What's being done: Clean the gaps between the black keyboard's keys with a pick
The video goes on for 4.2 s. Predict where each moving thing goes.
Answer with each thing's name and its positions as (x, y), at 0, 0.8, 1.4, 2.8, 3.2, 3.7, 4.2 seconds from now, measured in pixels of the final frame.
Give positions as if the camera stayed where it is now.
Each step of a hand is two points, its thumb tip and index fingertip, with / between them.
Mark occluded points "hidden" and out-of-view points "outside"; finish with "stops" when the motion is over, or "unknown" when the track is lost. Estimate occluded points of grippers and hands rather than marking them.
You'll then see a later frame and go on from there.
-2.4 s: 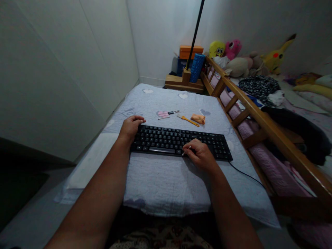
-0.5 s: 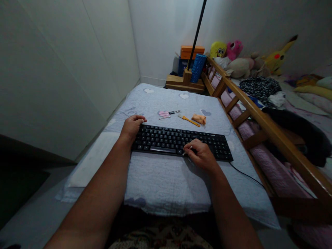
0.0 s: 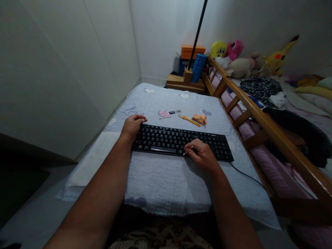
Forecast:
thin white-tipped cleaning pick: (188, 151) (188, 148) (189, 147) (193, 149) (193, 147) (197, 145) (193, 148)
right hand: (187, 149)/(184, 151) (186, 148)/(183, 150) (188, 146)/(184, 148) (192, 148)/(189, 151) (192, 146)/(189, 148) (195, 143)/(193, 146) (192, 145)/(189, 147)

